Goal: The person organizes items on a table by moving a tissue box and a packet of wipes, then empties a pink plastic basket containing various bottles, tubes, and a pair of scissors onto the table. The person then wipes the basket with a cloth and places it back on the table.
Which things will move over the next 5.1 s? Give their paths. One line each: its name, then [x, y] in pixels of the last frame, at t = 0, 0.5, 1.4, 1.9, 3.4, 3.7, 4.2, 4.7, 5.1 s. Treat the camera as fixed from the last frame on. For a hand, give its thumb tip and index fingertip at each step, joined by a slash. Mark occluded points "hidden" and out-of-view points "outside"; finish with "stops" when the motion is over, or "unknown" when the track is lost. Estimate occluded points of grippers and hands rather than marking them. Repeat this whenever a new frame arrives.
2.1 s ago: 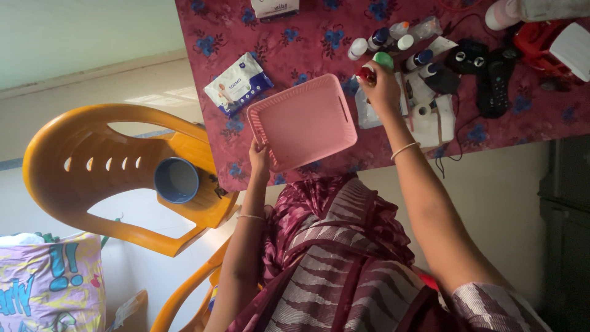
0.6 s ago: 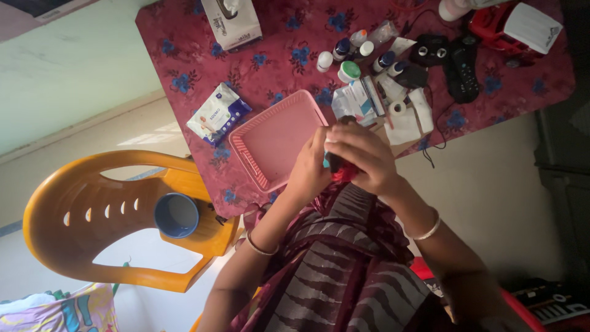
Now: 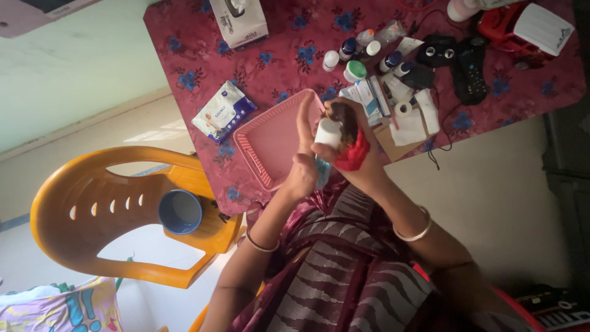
red and brown cloth: [350, 138] [313, 172] [321, 141] [382, 126] [392, 165] [392, 166] [418, 111] [358, 157] [315, 174]
white-capped bottle with teal label: [325, 148] [273, 128] [306, 158] [307, 124] [299, 106] stops
white jar with green lid: [355, 71] [355, 71] [355, 71] [355, 71] [363, 63] [363, 59] [379, 94] [325, 145] [293, 167]
left hand: [295, 157]/[304, 94] [251, 123]/[276, 102] [326, 163]/[313, 140] [318, 127]/[312, 109] [374, 71]/[355, 49] [375, 66]/[356, 44] [389, 110]/[375, 73] [343, 158]/[325, 110] [309, 184]/[291, 140]
right hand: [316, 148]/[334, 106] [307, 171]/[305, 137] [336, 119]/[310, 142] [394, 112]/[378, 117] [406, 158]/[400, 156] [404, 157]/[396, 157] [446, 113]/[425, 99] [353, 152]/[340, 139] [309, 168]/[298, 156]

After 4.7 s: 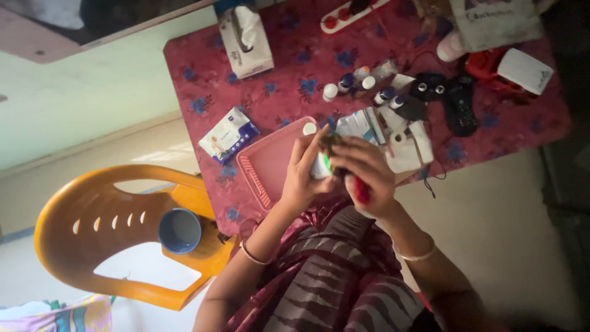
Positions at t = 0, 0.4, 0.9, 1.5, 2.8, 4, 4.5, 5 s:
red and brown cloth: [350, 173] [310, 188] [298, 188] [297, 190] [310, 185] [378, 183] [383, 180] [389, 178]
white jar with green lid: [322, 164] [282, 188] [268, 181] [267, 185] [279, 172] [313, 138] [312, 130] [312, 130]
dark bottle with white cap: [367, 86] [367, 86] [367, 86] [367, 86] [367, 86] [367, 86] [367, 86] [342, 98]
left hand: [339, 177]/[323, 132] [306, 199]/[290, 158] [294, 194]/[278, 152] [291, 196]/[278, 155] [293, 182]/[274, 155] [318, 150]/[304, 131] [356, 94]/[356, 66] [356, 95]/[352, 81]
right hand: [346, 169]/[334, 156] [305, 183]/[294, 171] [296, 181]/[285, 172] [292, 183]/[280, 174] [313, 171]/[306, 176] [384, 172]/[376, 173] [393, 173]/[387, 171] [402, 170]/[395, 168]

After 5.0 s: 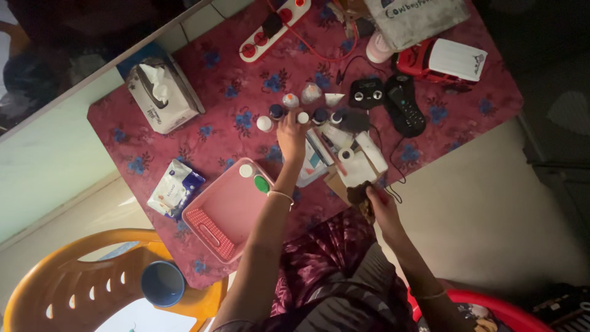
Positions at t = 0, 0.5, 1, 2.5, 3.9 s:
red and brown cloth: [360, 198] [353, 175] [269, 229] [244, 294] [279, 240]
dark bottle with white cap: [302, 120] [301, 155] [277, 211] [233, 255] [249, 241]
left hand: [310, 124]/[302, 112] [307, 162]/[294, 148] [275, 226]/[264, 214] [220, 296]/[224, 258] [243, 262]/[242, 238]
right hand: [370, 190]/[365, 187] [351, 174]/[350, 159] [280, 239]/[264, 234] [241, 298]/[232, 259] [278, 232]/[274, 221]

